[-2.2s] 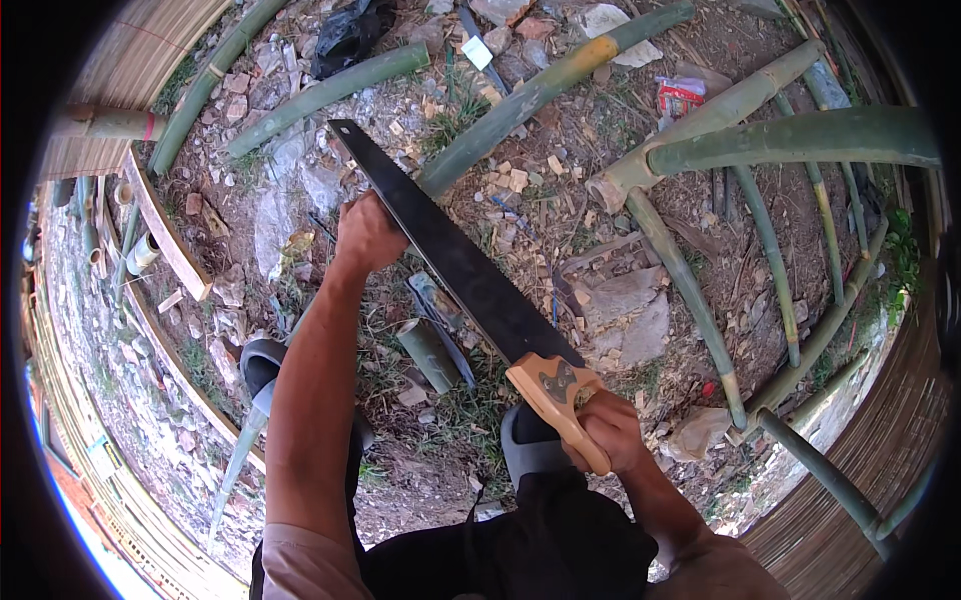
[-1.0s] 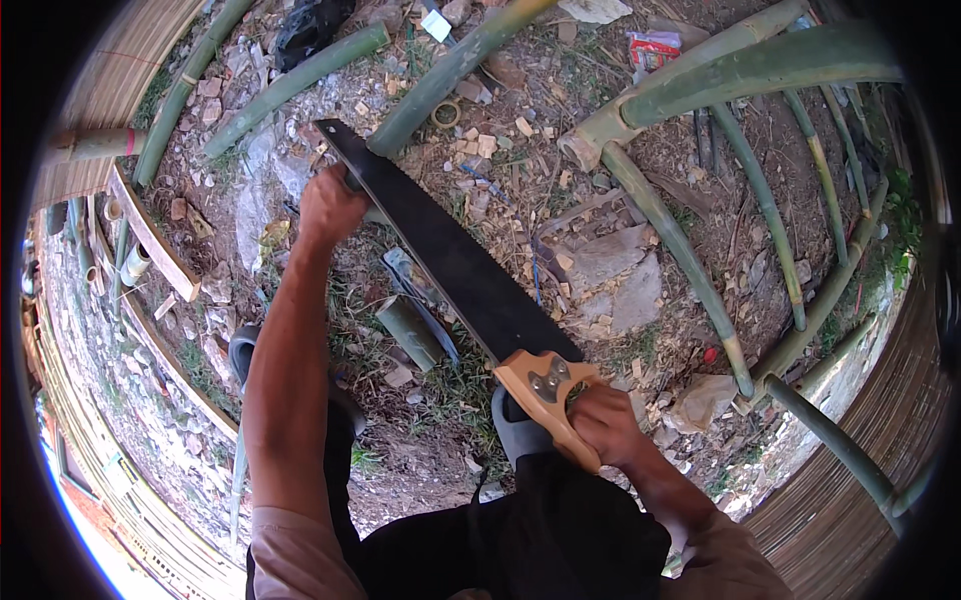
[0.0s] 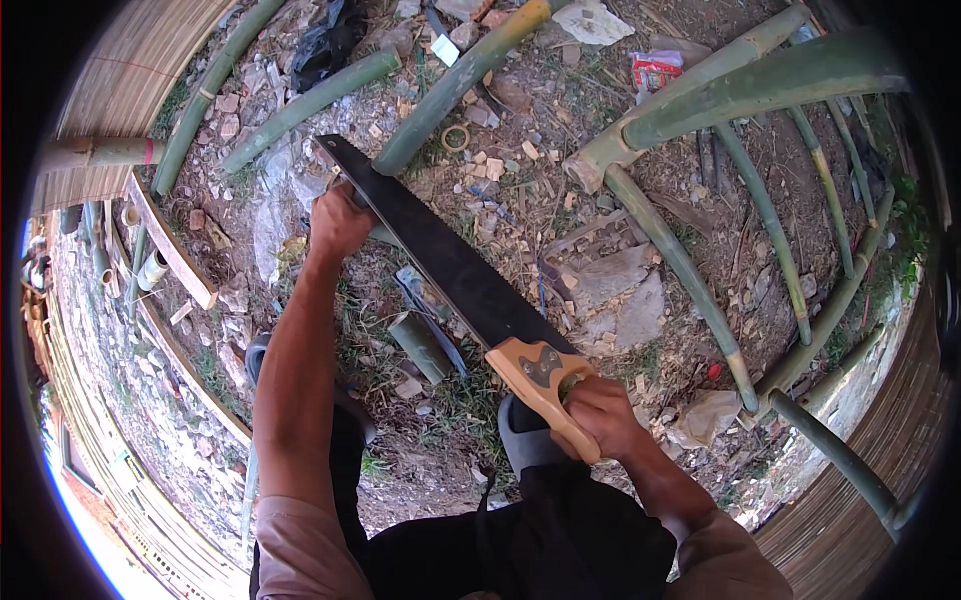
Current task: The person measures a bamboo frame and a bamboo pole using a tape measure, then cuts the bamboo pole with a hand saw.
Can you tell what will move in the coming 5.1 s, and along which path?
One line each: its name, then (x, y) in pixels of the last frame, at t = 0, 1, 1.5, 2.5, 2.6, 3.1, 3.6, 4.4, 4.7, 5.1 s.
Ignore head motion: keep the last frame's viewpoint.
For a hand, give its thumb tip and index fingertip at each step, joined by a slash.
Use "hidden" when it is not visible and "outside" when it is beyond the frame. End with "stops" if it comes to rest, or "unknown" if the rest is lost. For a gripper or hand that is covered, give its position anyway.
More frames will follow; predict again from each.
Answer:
hand saw with wooden handle: (468, 292) (445, 308) (431, 286) (520, 290) (517, 296) (476, 281) (436, 254) (420, 255) (424, 255) (443, 270)
long green bamboo pole: (383, 165) (376, 174) (354, 173) (390, 204) (387, 205) (380, 204) (351, 231) (375, 200) stops
left hand: (374, 206)/(362, 199) (364, 209)/(347, 206) (371, 201)/(353, 185) (408, 216)/(375, 198) (406, 216)/(373, 197) (396, 222)/(383, 204) (369, 251)/(315, 249) (365, 211)/(356, 203) (359, 220)/(365, 206) (364, 219)/(366, 208)
right hand: (555, 431)/(578, 423) (528, 460)/(549, 445) (532, 423)/(547, 405) (591, 409)/(607, 409) (588, 408)/(603, 407) (565, 399)/(572, 398) (531, 381)/(540, 377) (524, 380)/(541, 375) (526, 375)/(529, 370) (531, 388)/(552, 391)

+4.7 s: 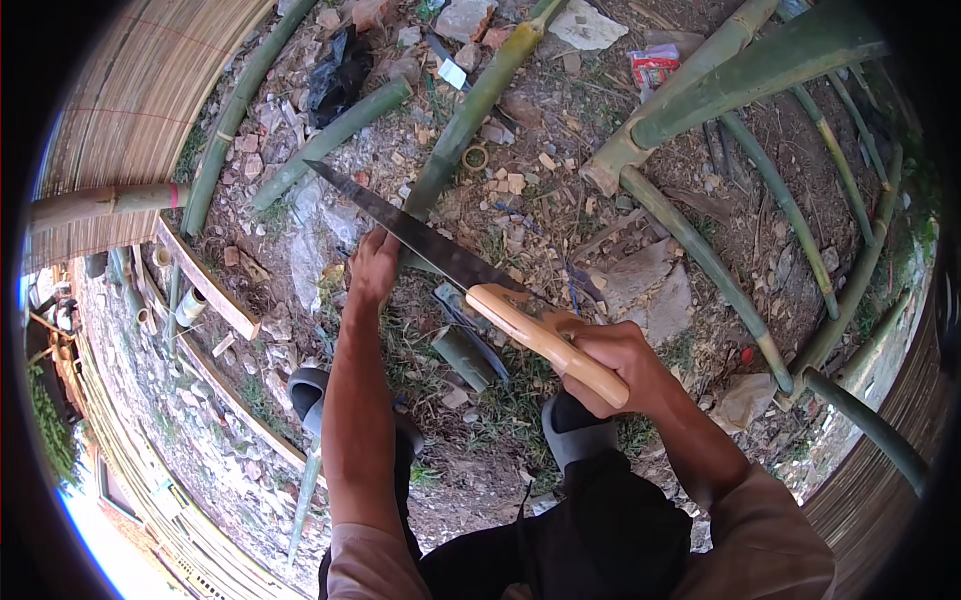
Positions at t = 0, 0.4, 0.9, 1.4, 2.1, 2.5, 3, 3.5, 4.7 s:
hand saw with wooden handle: (463, 270) (481, 283) (519, 297) (523, 299) (466, 259) (446, 259) (512, 296) (519, 296) (489, 286)
long green bamboo pole: (408, 217) (410, 217) (409, 213) (409, 223) (405, 239) (402, 245) (404, 242) (394, 238) (380, 251)
left hand: (395, 242)/(399, 228) (400, 240)/(400, 229) (398, 241)/(401, 228) (402, 235)/(393, 232) (426, 245)/(398, 225) (425, 251)/(398, 228) (415, 255)/(398, 229) (410, 253)/(393, 233) (397, 256)/(388, 238)
right hand: (566, 374)/(569, 369) (572, 387)/(592, 387) (625, 394)/(639, 395) (631, 398)/(637, 398) (597, 361)/(599, 358) (580, 362)/(588, 359) (618, 389)/(635, 391) (640, 411)/(662, 398) (587, 395)/(604, 377)

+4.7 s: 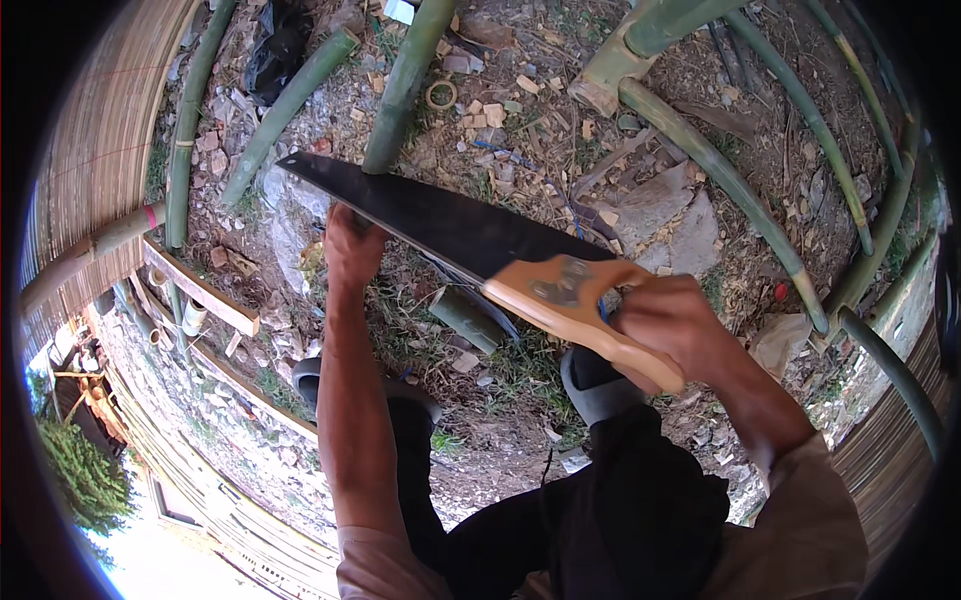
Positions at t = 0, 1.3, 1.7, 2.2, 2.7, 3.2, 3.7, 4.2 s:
hand saw with wooden handle: (473, 243) (452, 243) (453, 251) (540, 298) (524, 275) (631, 228) (628, 232) (702, 346)
long green bamboo pole: (360, 217) (345, 207) (322, 200) (372, 230) (366, 278) (295, 305) (177, 386) (267, 276)
left hand: (379, 219)/(367, 201) (377, 206)/(364, 198) (348, 207)/(335, 195) (397, 243)/(361, 236) (401, 248)/(368, 227) (332, 270)/(311, 247) (172, 276)/(143, 274) (401, 172)/(355, 127)
right hand: (603, 359)/(621, 338) (588, 367)/(614, 346) (589, 379)/(620, 366) (679, 451)/(707, 432) (653, 399)/(673, 386) (697, 334)/(703, 335) (709, 360)/(714, 362) (731, 458)/(735, 451)

